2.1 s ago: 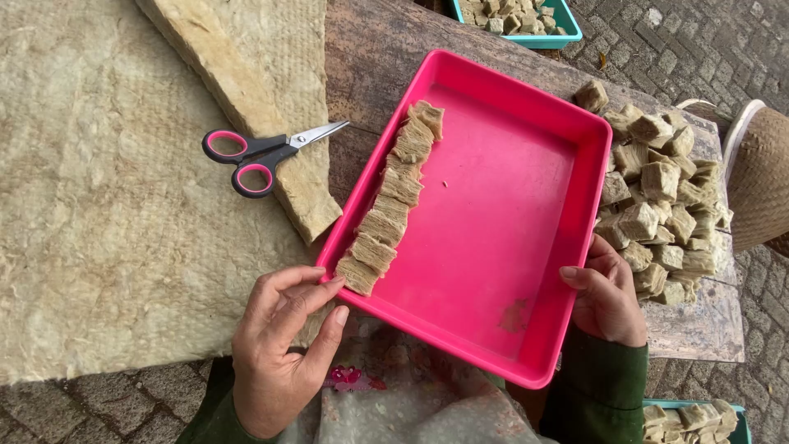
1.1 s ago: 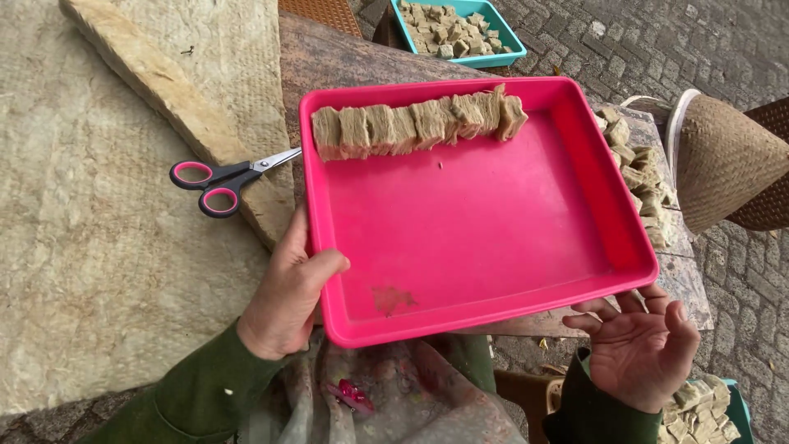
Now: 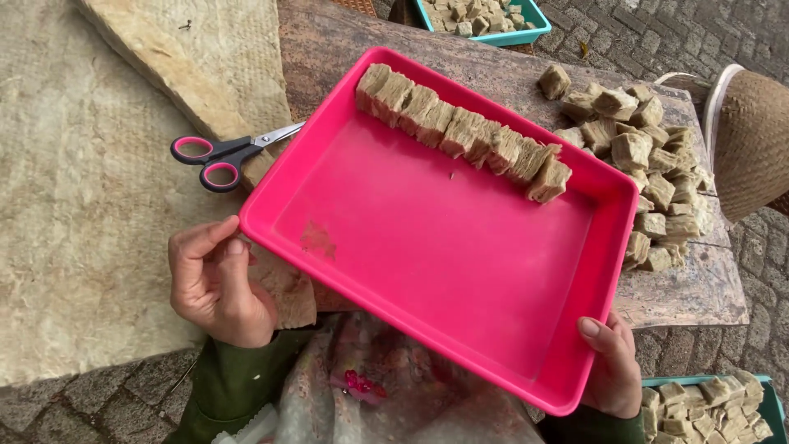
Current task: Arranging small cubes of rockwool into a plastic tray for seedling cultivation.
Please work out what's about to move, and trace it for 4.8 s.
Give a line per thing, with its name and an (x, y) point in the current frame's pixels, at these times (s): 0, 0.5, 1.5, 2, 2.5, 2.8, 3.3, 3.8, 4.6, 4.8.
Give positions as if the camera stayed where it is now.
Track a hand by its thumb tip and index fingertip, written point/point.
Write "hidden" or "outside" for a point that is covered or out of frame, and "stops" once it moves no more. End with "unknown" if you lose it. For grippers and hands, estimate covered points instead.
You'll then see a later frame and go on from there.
pink plastic tray: (444, 228) (436, 200) (414, 209) (396, 189) (399, 211) (413, 219) stops
rockwool cube: hidden hidden (562, 268) (544, 268) (607, 213) (443, 138) (417, 127) (408, 144) (401, 103) (406, 112)
left hand: (235, 238)/(236, 230) (281, 341)/(290, 284) (262, 388)/(278, 327) (381, 329)/(403, 297) (364, 357)/(368, 339) (405, 178)/(407, 157) (396, 133)/(395, 129) (393, 139)/(394, 138) (389, 106)/(386, 99) (393, 111)/(390, 107)
right hand: (589, 322)/(568, 287) (500, 297)/(504, 264) (540, 278)/(572, 258) (509, 261)/(538, 232) (628, 216)/(625, 195) (454, 146)/(443, 125) (424, 139)/(408, 109) (419, 157)/(408, 133) (492, 108)/(502, 86) (493, 117)/(501, 94)

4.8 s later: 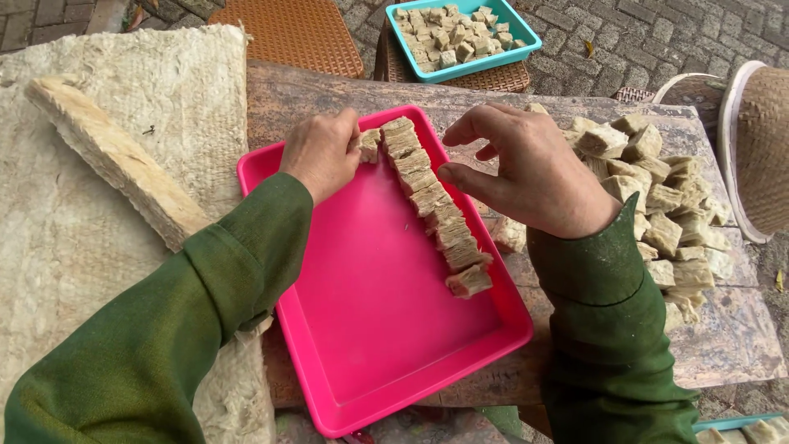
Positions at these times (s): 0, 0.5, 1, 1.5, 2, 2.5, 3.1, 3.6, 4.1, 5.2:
rockwool cube: (369, 146) (375, 138) (377, 138) (372, 143) (384, 150) (295, 160) (279, 188) (285, 193) (277, 193) (274, 201)
pair of rockwool cubes: (399, 137) (399, 137) (399, 137) (399, 137) (404, 146) (403, 149) (316, 184) (310, 187) (301, 183) (294, 188)
left hand: (355, 146)/(350, 143) (367, 142)/(361, 132) (377, 149)/(363, 131) (377, 173)/(372, 117) (375, 157)/(372, 143) (298, 170)/(297, 145) (292, 194)/(271, 179) (296, 210)/(278, 181) (285, 209)/(265, 180) (301, 209)/(282, 178)
right hand: (442, 169)/(450, 140) (421, 173)/(430, 148) (414, 183)/(423, 155) (424, 176)/(436, 157) (409, 162)/(400, 128) (405, 170)/(402, 130) (318, 172)/(337, 164) (300, 182)/(327, 168) (299, 195)/(320, 168) (415, 215)/(371, 169)

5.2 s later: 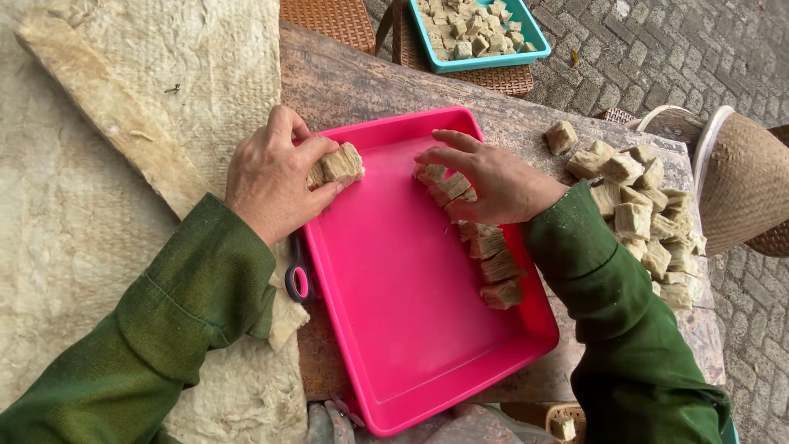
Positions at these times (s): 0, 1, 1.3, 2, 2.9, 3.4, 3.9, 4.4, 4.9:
rockwool cube: (430, 173) (430, 158) (405, 139) (378, 156) (360, 154) stops
rockwool cube: (451, 189) (431, 181) (431, 136) (407, 159) (392, 173) (399, 169) (411, 157) (398, 150) (384, 150)
left hand: (344, 187)/(328, 151) (346, 194)/(335, 150) (346, 196)/(335, 152) (348, 192)/(338, 150) (336, 183)/(323, 164) (355, 195)/(332, 151) (354, 185)/(358, 134) (349, 179)/(364, 161) (336, 187)/(379, 166)
right hand: (458, 210)/(420, 156) (428, 192)/(427, 143) (410, 164)/(431, 139) (378, 170)/(404, 155) (386, 204)/(385, 150) (388, 189)/(391, 156) (404, 165)/(405, 138) (399, 167)/(405, 136) (420, 162)/(420, 122)

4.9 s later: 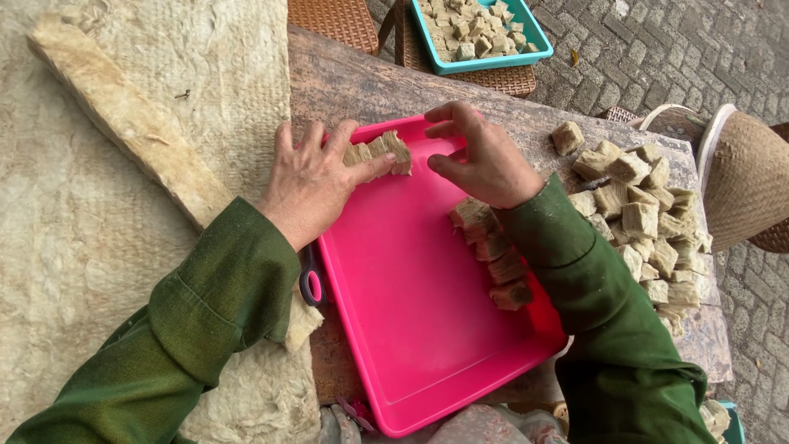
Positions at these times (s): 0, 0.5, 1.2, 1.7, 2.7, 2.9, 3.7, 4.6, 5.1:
rockwool cube: (467, 213) (469, 208) (484, 206) (479, 219) (479, 219) (479, 219) (479, 219) (511, 205) (424, 139)
rockwool cube: (480, 228) (480, 228) (485, 233) (468, 188) (444, 140) (416, 139) (410, 146) stops
right hand: (431, 162)/(432, 123) (466, 224)/(456, 196) (496, 240)/(460, 192) (466, 209)/(468, 180) (445, 160)/(454, 130) (417, 148)/(433, 136) (432, 147)/(438, 128) (508, 223)/(506, 202) (434, 152)/(435, 137)

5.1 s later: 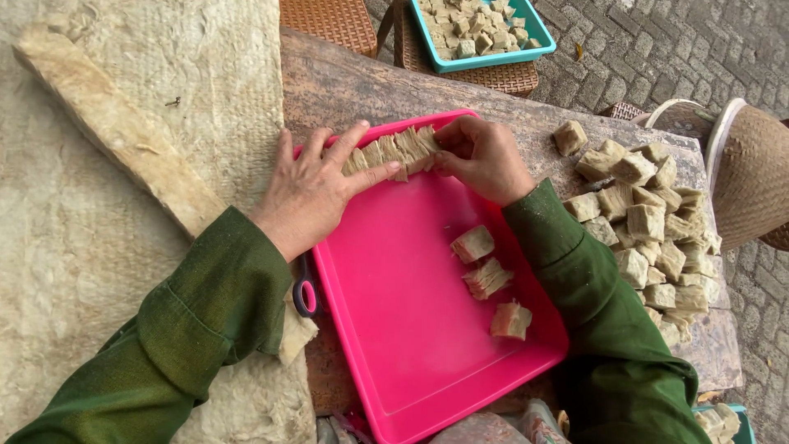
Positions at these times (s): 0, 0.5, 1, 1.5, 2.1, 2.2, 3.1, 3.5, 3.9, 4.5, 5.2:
rockwool cube: (472, 244) (472, 244) (477, 156) (481, 126) (455, 143) (456, 144) (466, 143) (458, 144) (448, 143) (458, 156) (458, 156)
rockwool cube: (487, 279) (487, 279) (487, 279) (487, 279) (487, 279) (487, 279) (487, 279) (487, 279) (487, 279) (483, 295) (481, 140)
left hand: (336, 197)/(391, 170) (337, 200)/(387, 172) (347, 200)/(390, 175) (341, 201)/(390, 176) (338, 196)/(390, 173) (339, 199)/(392, 172) (413, 194)/(450, 174) (414, 198)/(440, 170) (414, 200)/(441, 167) (420, 207)/(446, 175) (413, 211)/(436, 179)
right hand: (439, 157)/(439, 141) (495, 237)/(480, 198) (467, 170)/(475, 137) (474, 140)/(475, 125) (455, 155)/(461, 129) (452, 154)/(463, 122) (466, 156)/(468, 139) (462, 155)/(460, 136) (460, 154)/(458, 136) (508, 314)/(503, 276) (478, 144)/(488, 139)

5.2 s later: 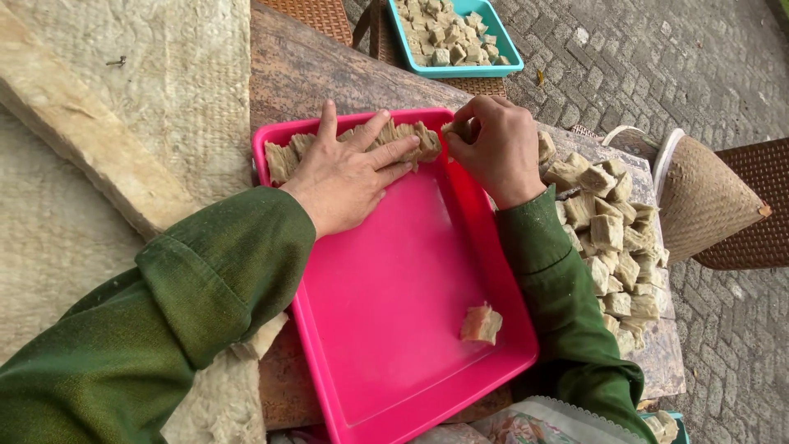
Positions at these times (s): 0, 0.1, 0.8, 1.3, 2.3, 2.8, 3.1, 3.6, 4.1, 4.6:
rockwool cube: (481, 324) (481, 324) (481, 324) (481, 324) (478, 265) (324, 168) (316, 178) (316, 176) (319, 186) (303, 181)
left hand: (383, 195)/(408, 165) (382, 195)/(409, 164) (382, 195)/(409, 165) (380, 194)/(409, 166) (286, 154)/(300, 115) (288, 159)/(292, 101) (299, 164)/(308, 131) (278, 149)/(275, 138) (282, 164)/(281, 160) (294, 201)/(293, 182)
right hand: (451, 131)/(461, 126) (446, 132)/(457, 127) (444, 133)/(445, 125) (448, 124)/(448, 116) (475, 301)/(464, 272) (325, 193)/(322, 161) (318, 200)/(324, 180) (321, 184)/(330, 181) (331, 210)/(342, 203) (302, 206)/(326, 203)

